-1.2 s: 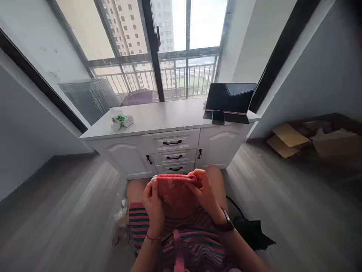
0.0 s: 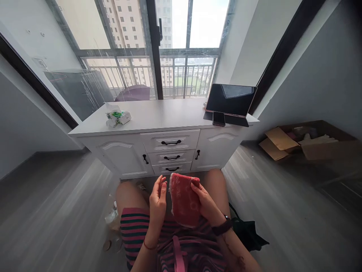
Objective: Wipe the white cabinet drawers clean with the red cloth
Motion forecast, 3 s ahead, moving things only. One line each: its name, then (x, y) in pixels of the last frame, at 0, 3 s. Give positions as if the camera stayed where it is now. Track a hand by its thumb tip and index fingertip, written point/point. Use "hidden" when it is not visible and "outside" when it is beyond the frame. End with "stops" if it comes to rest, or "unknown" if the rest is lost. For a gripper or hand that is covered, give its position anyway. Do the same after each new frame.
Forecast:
red cloth: (184, 199) (205, 144)
white drawer with black handle: (171, 141) (171, 160)
left hand: (165, 183)/(163, 175) (172, 169)/(170, 167)
right hand: (191, 184)/(187, 181) (206, 142)/(203, 142)

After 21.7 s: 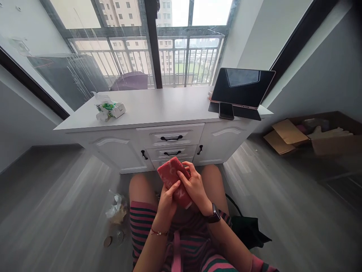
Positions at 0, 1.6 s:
red cloth: (175, 180) (196, 174)
left hand: (179, 181)/(175, 172) (170, 139)/(168, 139)
right hand: (179, 172)/(181, 164) (198, 168)/(196, 172)

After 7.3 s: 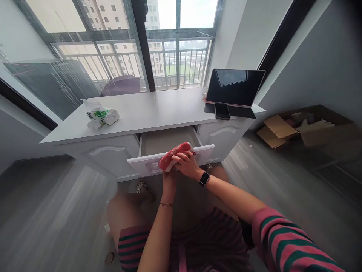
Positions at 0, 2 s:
red cloth: (174, 156) (205, 149)
right hand: (175, 166)/(172, 169) (208, 152)/(203, 149)

